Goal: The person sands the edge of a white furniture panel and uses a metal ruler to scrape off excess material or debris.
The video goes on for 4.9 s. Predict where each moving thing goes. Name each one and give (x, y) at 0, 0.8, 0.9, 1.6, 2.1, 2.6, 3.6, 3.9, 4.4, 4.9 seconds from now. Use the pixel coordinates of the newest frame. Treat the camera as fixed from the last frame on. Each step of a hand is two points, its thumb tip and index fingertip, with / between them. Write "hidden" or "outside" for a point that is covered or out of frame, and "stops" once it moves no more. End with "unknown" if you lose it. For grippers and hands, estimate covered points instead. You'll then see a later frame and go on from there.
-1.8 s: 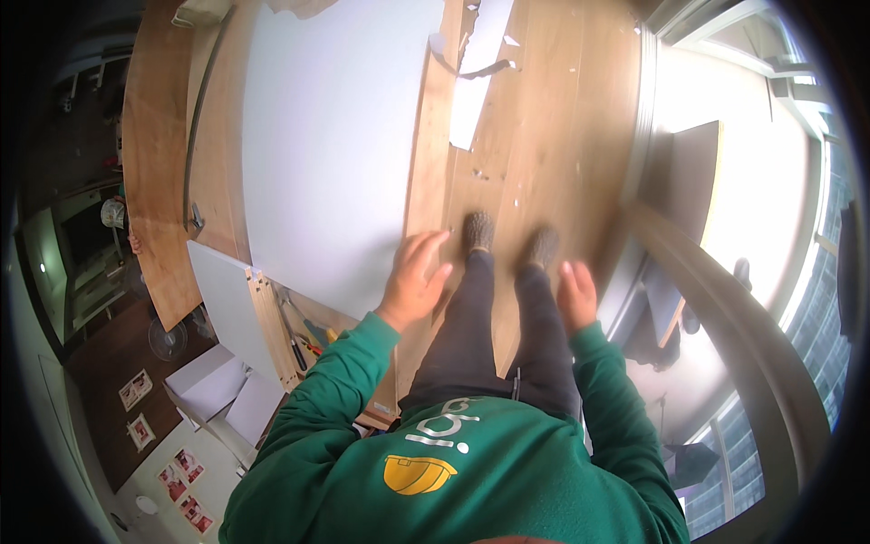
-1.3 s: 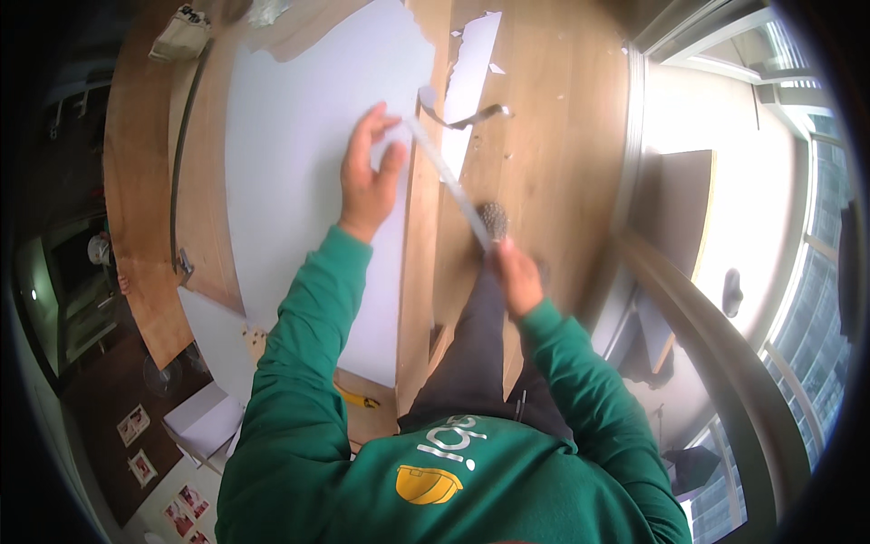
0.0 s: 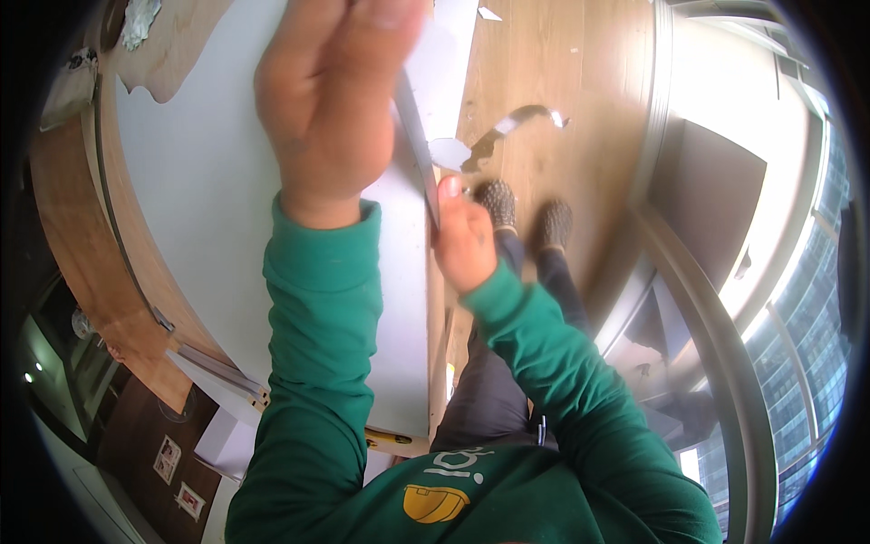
metal ruler: (416, 143) (425, 131) (398, 134) (427, 118) (411, 109) (434, 135) (357, 80) (318, 103) (395, 67) (410, 75)
left hand: outside outside outside outside outside outside (314, 43)/outside (295, 3)/outside outside outside
right hand: (445, 177)/(432, 237) (450, 171)/(437, 233) (446, 176)/(437, 237) (447, 150)/(436, 218) (445, 158)/(427, 222) (448, 149)/(427, 209) (435, 152)/(433, 215) (424, 156)/(420, 222) (436, 133)/(427, 200) (442, 136)/(435, 198)

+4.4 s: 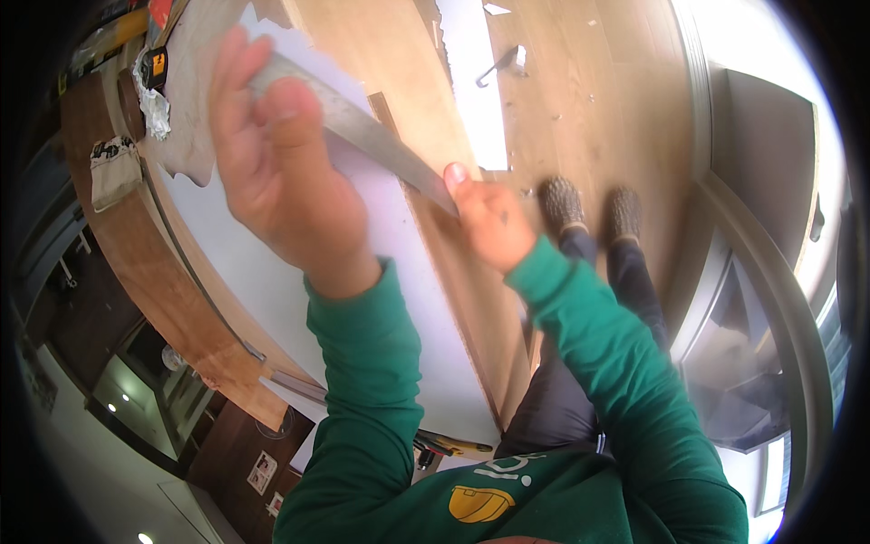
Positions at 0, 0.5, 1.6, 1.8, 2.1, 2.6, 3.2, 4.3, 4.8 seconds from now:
metal ruler: (364, 133) (387, 131) (358, 129) (383, 123) (390, 123) (471, 28) (432, 11) (694, 189) (701, 203)
left hand: (256, 98)/(242, 53) (287, 73)/(299, 50) (277, 98)/(283, 57) (310, 79)/(308, 45) (322, 76)/(321, 45) (236, 103)/(227, 59) (246, 101)/(246, 63) (430, 168)/(326, 119) (475, 338)/(410, 317)
right hand: (444, 169)/(458, 232) (455, 168)/(467, 227) (409, 142)/(435, 207) (419, 138)/(448, 204) (422, 139)/(448, 204) (412, 115)/(425, 112) (398, 91)/(392, 86) (685, 249)/(682, 234) (696, 267)/(694, 254)

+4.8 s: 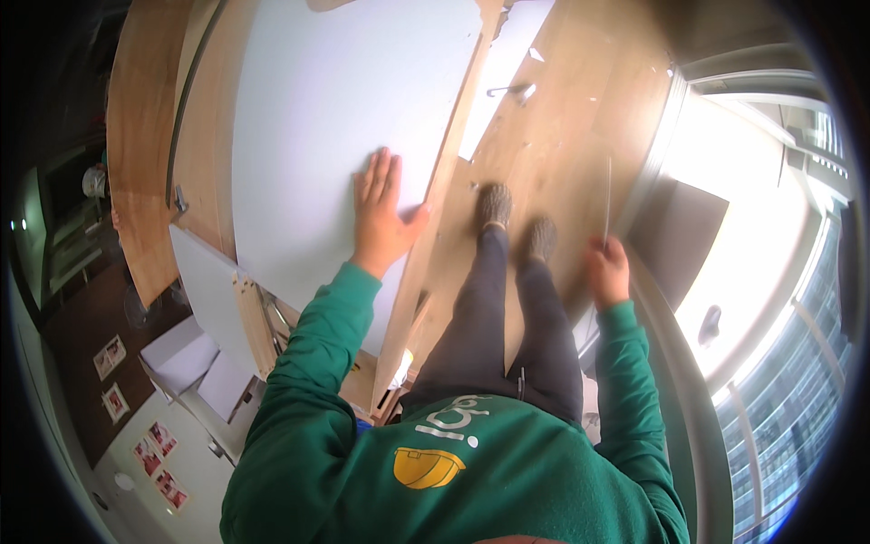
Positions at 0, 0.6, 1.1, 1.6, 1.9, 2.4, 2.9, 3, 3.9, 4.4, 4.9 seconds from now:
metal ruler: (608, 207) (613, 218) (568, 219) (545, 114) (509, 87) (525, 77) (530, 94) (514, 93) (498, 214) (565, 245) (623, 276)
left hand: (421, 205)/(396, 156) (393, 305)/(367, 272) (392, 281)/(377, 257) (323, 169)/(295, 155) (327, 170)/(298, 155) (329, 172)/(301, 155) (332, 172)/(303, 154) (328, 175)/(299, 158) (329, 174)/(299, 157) (331, 167)/(303, 151) (354, 197)/(322, 169)
right hand: (590, 249)/(592, 241) (597, 262)/(598, 259) (553, 265)/(548, 255) (519, 162)/(514, 154) (477, 97)/(474, 112) (487, 91)/(489, 97) (485, 94)/(482, 102) (475, 102)/(472, 109) (451, 237)/(459, 247) (559, 331)/(567, 333) (618, 359)/(626, 351)

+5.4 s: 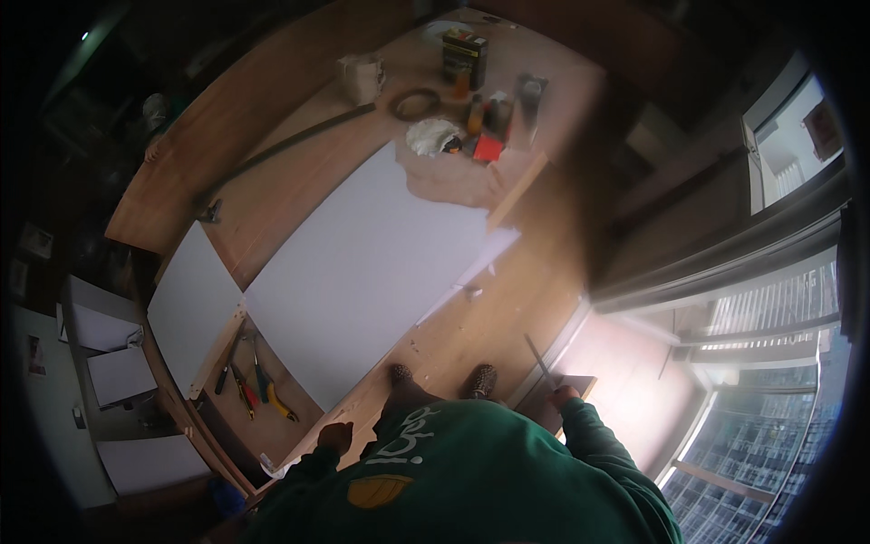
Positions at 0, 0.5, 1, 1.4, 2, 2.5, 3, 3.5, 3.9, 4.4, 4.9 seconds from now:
metal ruler: (540, 362) (547, 262) (481, 186) (475, 190) (479, 179) stops
dark sanding block: (498, 116) (498, 116) (498, 116) (498, 116) hidden hidden hidden (497, 109) (564, 199) (583, 263) (505, 373)
left hand: (349, 430)/(345, 429) (386, 425)/(387, 420) (415, 410)/(414, 414) (530, 431)/(526, 433) (570, 395)/(565, 407) (557, 390)/(552, 402) (528, 384)/(523, 390) (377, 404)/(373, 403) (335, 406)/(344, 400) (349, 371)/(360, 368) (360, 392)/(361, 385)
right hand: (545, 398)/(553, 393) (560, 303)/(567, 299) (512, 219)/(516, 212) (497, 181)/(494, 158) (495, 157)/(477, 137) (489, 146)/(481, 135) (484, 137)/(479, 131) (505, 101)/(509, 93) (588, 179)/(580, 185) (615, 255)/(595, 250) (555, 362)/(512, 339)

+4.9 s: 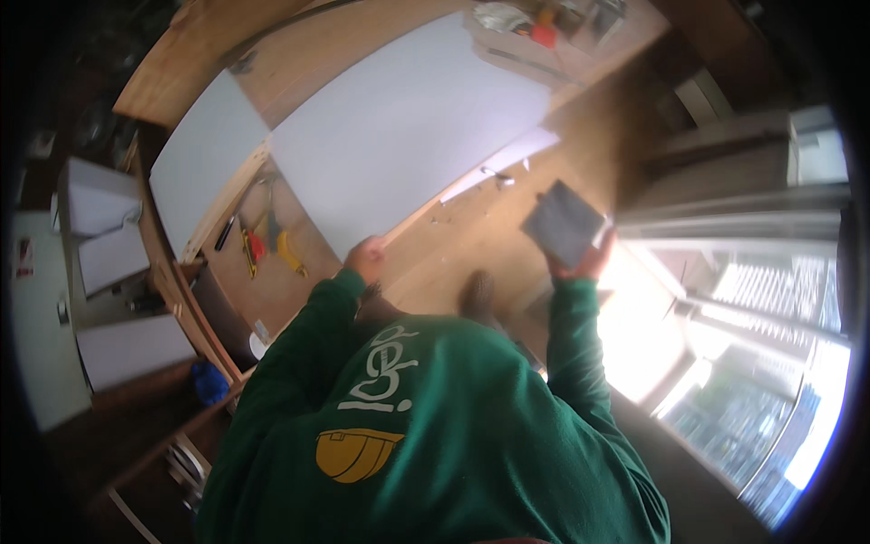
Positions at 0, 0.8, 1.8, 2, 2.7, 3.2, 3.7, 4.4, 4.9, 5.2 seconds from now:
large white panel: (401, 129) (377, 158) (382, 187) (377, 194) (380, 205) (383, 157) (379, 154) (394, 144) stops
dark sanding block: (564, 224) (405, 317) (404, 283) (403, 283) (414, 280) (399, 318) (391, 271) (438, 212) (460, 191) (410, 248)
left hand: (377, 251)/(377, 244) (359, 247)/(369, 220) (375, 163)/(375, 140) (373, 162)/(374, 141) (374, 162)/(374, 141) (370, 161)/(373, 139) (419, 144)/(421, 120) (420, 148)/(420, 124) stops
right hand: (613, 223)/(571, 192) (441, 314)/(412, 293) (399, 271)/(422, 266) (395, 272)/(415, 267) (401, 261)/(428, 267) (415, 324)/(409, 307) (367, 274)/(413, 270) (419, 207)/(459, 213) (439, 196)/(474, 204) (395, 239)/(435, 241)

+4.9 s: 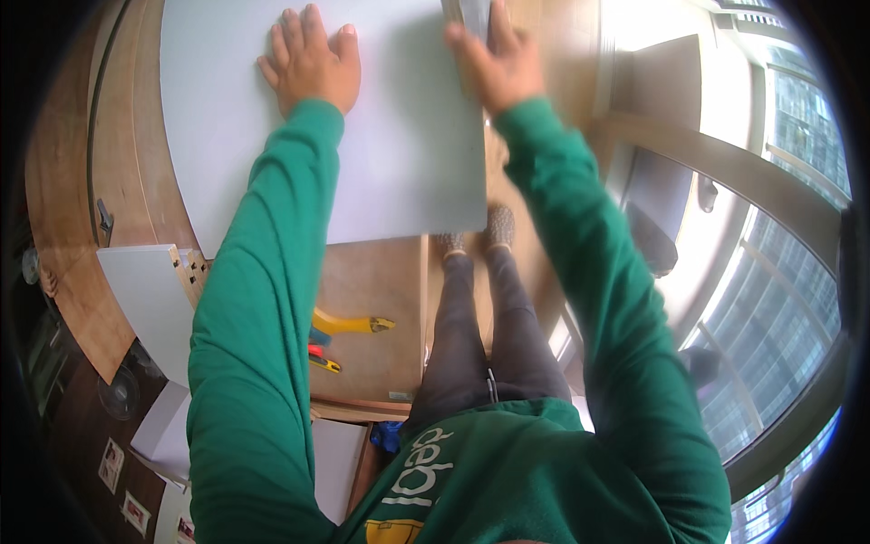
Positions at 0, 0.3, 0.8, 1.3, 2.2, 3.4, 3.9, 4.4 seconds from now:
dark sanding block: (469, 24) (481, 168) (457, 39) outside outside outside (508, 87) outside
left hand: (344, 30)/(304, 6) (346, 37)/(307, 12) (336, 60)/(298, 30) (338, 66)/(300, 35) unknown
right hand: (447, 57)/(499, 29) (451, 181)/(503, 126) (420, 55)/outside outside outside outside (478, 134)/(528, 64) outside

